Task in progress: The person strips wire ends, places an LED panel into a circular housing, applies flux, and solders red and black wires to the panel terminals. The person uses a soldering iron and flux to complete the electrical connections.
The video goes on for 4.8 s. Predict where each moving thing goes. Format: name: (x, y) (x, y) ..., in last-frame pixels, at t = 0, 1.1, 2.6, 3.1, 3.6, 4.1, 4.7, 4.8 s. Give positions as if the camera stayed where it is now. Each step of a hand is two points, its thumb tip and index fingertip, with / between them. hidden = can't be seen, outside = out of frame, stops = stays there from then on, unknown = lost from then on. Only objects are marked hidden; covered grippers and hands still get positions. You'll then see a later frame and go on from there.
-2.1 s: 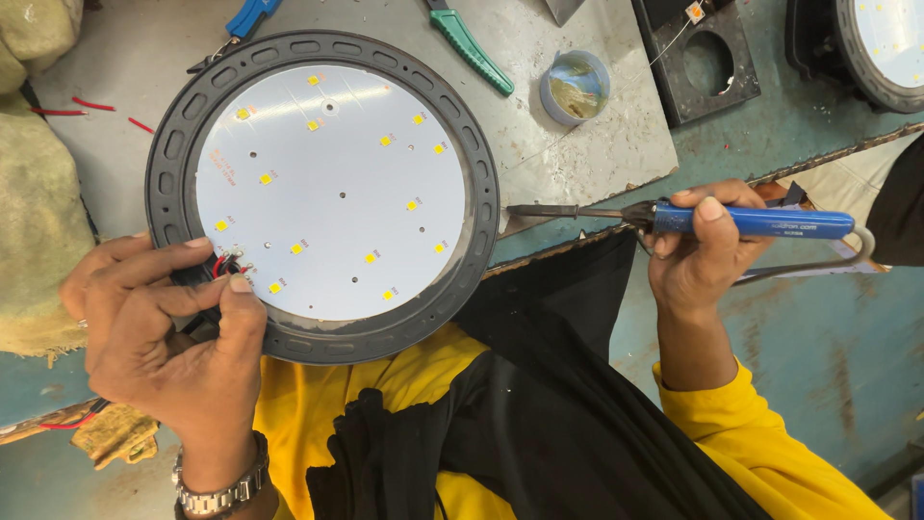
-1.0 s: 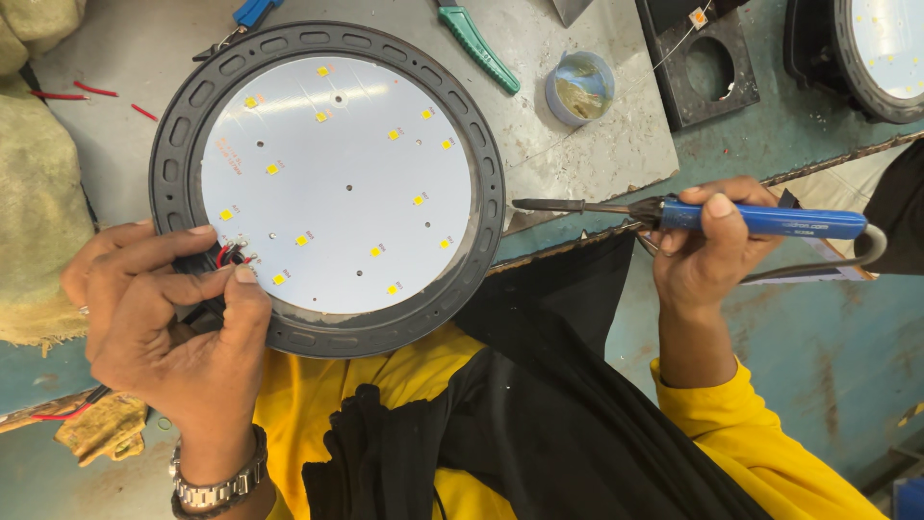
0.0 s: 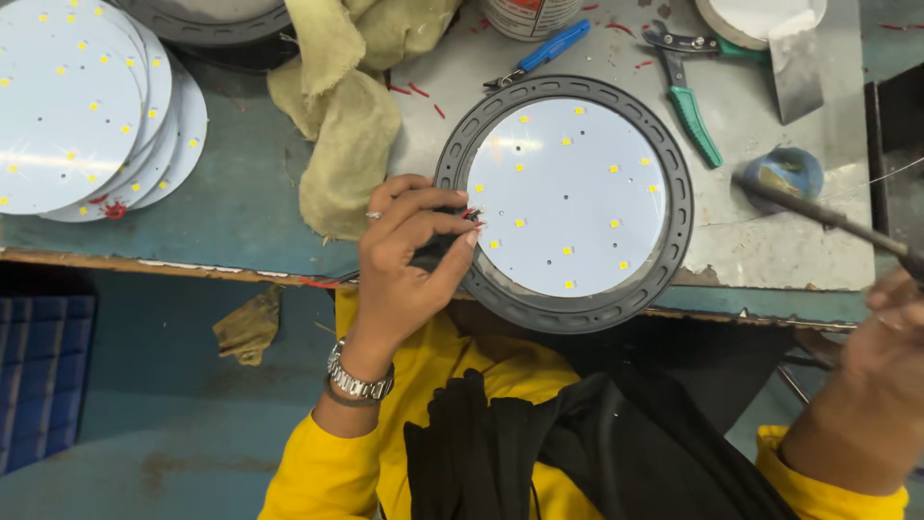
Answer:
blue-handled soldering iron: (898, 251) (544, 176) (604, 169) (648, 190) (697, 187) (674, 188) stops
red and black wire ends: (472, 217) (476, 216) (492, 220) (484, 219) (470, 223) stops
left hand: (470, 236)/(466, 224) (472, 236)/(471, 223) (489, 233)/(476, 220) (485, 238)/(479, 225) (472, 238)/(461, 246) (465, 244)/(460, 233) stops
right hand: (923, 302)/(906, 287) (527, 274)/(531, 215) (543, 271)/(577, 228) (574, 275)/(614, 240) (601, 273)/(663, 240) (586, 273)/(645, 241) (591, 276)/(649, 245) (592, 276)/(651, 245)

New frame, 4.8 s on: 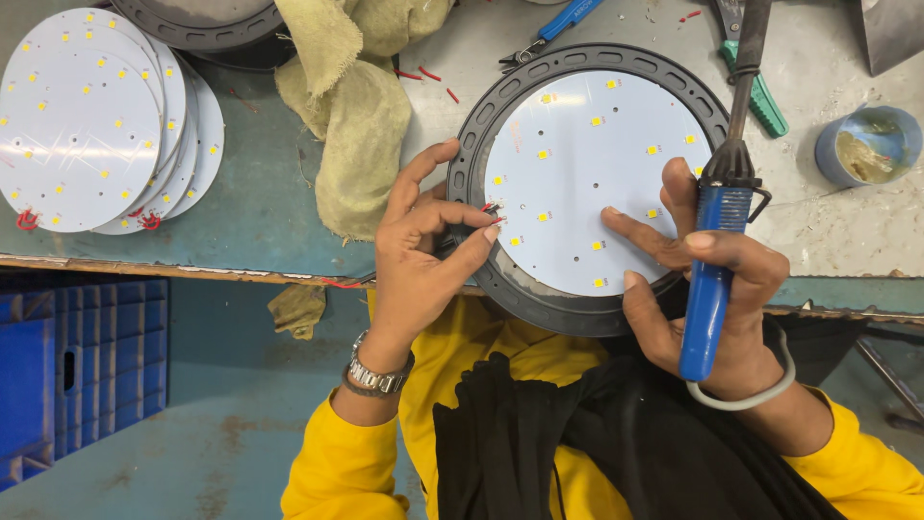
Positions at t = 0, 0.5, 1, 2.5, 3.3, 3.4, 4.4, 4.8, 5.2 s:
blue-handled soldering iron: (729, 179) (734, 182) (746, 179) outside (737, 146) (735, 151) (811, 141) outside outside
small blue flux cup: (868, 147) (868, 147) (868, 147) (783, 209) (586, 221) (585, 224) (639, 185) outside outside
red and black wire ends: (492, 214) (489, 214) (487, 214) (522, 231) (533, 222) (532, 220) (532, 220) (530, 221) (524, 225)
left hand: (489, 238)/(488, 223) (485, 240)/(482, 225) (478, 238)/(478, 226) (510, 255)/(511, 236) (530, 242)/(520, 225) (532, 241)/(520, 225) (534, 238)/(519, 222) (528, 241)/(512, 232) (523, 245)/(508, 232)
right hand: (629, 270)/(696, 242) (634, 269)/(699, 243) (640, 273)/(713, 250) (737, 260)/outside (601, 264)/(649, 237) (600, 264)/(645, 240) (636, 233)/(725, 212) (869, 169)/outside (867, 171)/outside

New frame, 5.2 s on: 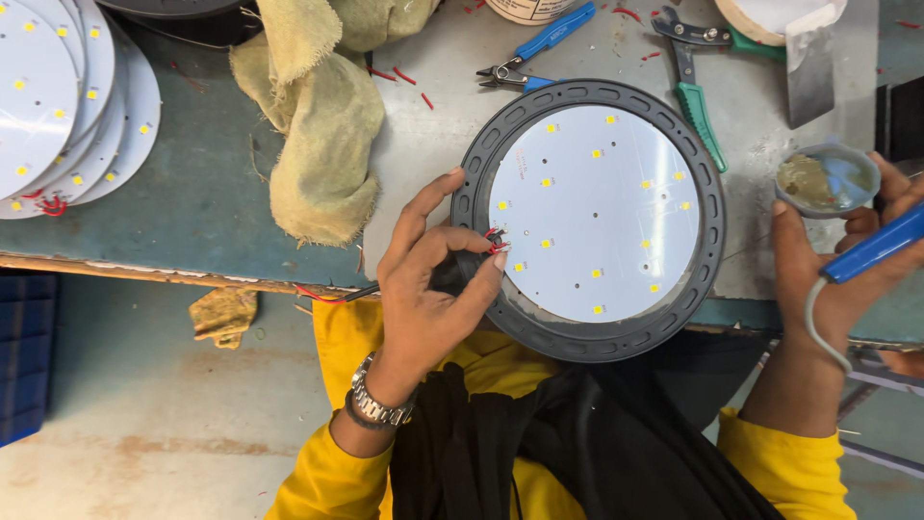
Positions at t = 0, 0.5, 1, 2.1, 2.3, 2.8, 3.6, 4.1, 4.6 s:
blue-handled soldering iron: (912, 225) (874, 241) (866, 239) (712, 271) (709, 266) (705, 276) (696, 285) (694, 291) (725, 280)
small blue flux cup: (827, 179) (811, 181) (805, 179) (795, 189) stops
right hand: (778, 212)/(902, 194) (774, 223)/(834, 186) (764, 214)/(824, 188) (774, 264)/(752, 258) (763, 255)/(738, 251) (751, 265)/(784, 240) (732, 275)/(754, 243) (725, 276)/(769, 241) (762, 265)/(769, 247)

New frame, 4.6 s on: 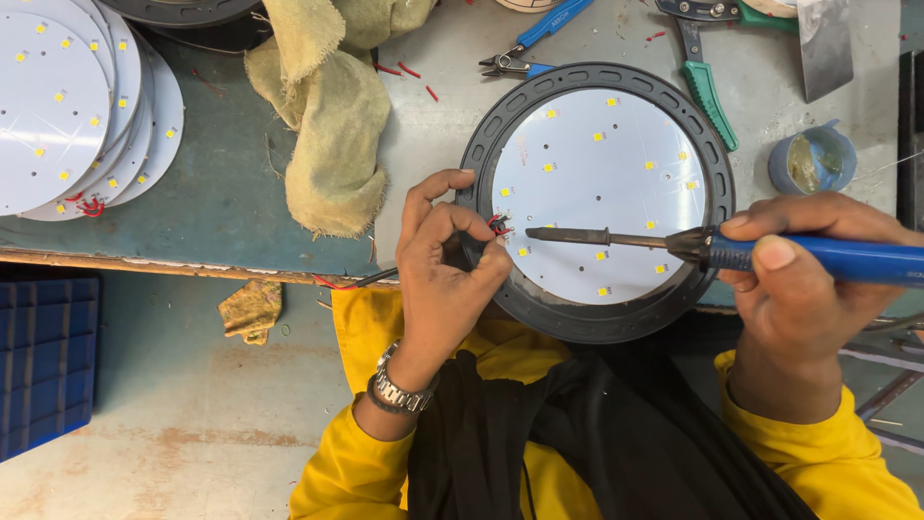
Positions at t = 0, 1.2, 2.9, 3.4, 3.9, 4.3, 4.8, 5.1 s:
blue-handled soldering iron: (729, 253) hidden outside outside outside outside outside hidden
small blue flux cup: (813, 162) (813, 162) (813, 162) (813, 162) (813, 162) (811, 165) (900, 305) (867, 442)
red and black wire ends: (500, 225) (473, 239) stops
left hand: (495, 248)/(484, 239) (422, 248)/(422, 234) (312, 201)/(299, 193) unknown
right hand: (772, 239)/(779, 221) outside (742, 226)/(792, 206) (745, 225)/(799, 203) (747, 224)/(804, 200) (739, 213)/(847, 148) (795, 334)/outside (809, 465)/outside

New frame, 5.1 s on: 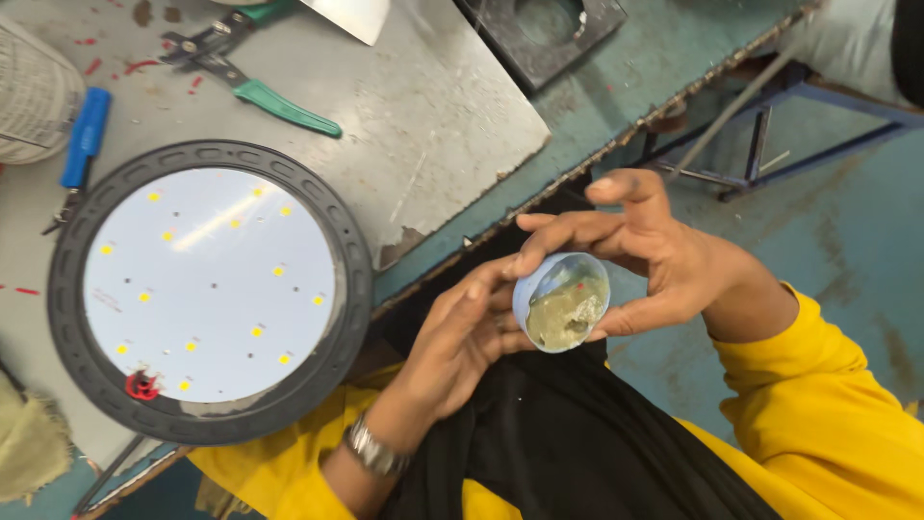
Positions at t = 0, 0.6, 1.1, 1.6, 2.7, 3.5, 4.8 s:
small blue flux cup: (560, 302) (512, 273) (499, 261) (488, 253) (475, 269) (482, 276) (487, 282)
left hand: (477, 284)/(526, 259) (485, 297)/(504, 221) (482, 293)/(484, 220) (477, 294)/(469, 213) (466, 307)/(461, 232) (479, 318)/(467, 238) (481, 324)/(471, 244)
right hand: (585, 328)/(583, 182) (684, 85)/(667, 85) outside unknown

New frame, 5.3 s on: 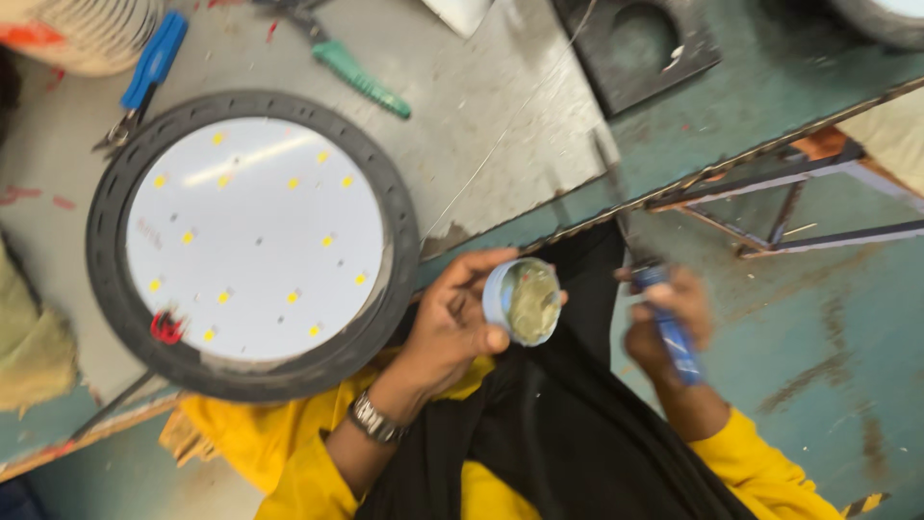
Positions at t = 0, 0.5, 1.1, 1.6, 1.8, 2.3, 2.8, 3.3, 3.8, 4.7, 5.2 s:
blue-handled soldering iron: (648, 277) (765, 274) (724, 291) (740, 271) (724, 267) (713, 262) (708, 257) (698, 261) (712, 270) (701, 296) (698, 305)
left hand: (501, 336)/(514, 254) (474, 320)/(509, 253) (496, 331)/(513, 257) (503, 336)/(514, 257) (512, 340)/(515, 257) (514, 342)/(516, 262) (508, 338)/(513, 252) (499, 342)/(501, 257) (488, 338)/(495, 257) (498, 350)/(491, 265) (502, 352)/(486, 268)
right hand: (635, 304)/(661, 291) (852, 280)/(804, 280) (791, 282)/(760, 281) (799, 256)/(759, 268) (785, 252)/(747, 268) (766, 247)/(732, 263) (756, 237)/(720, 259) (748, 242)/(713, 260) (764, 255)/(725, 270) (759, 282)/(730, 285) (760, 293)/(728, 299)

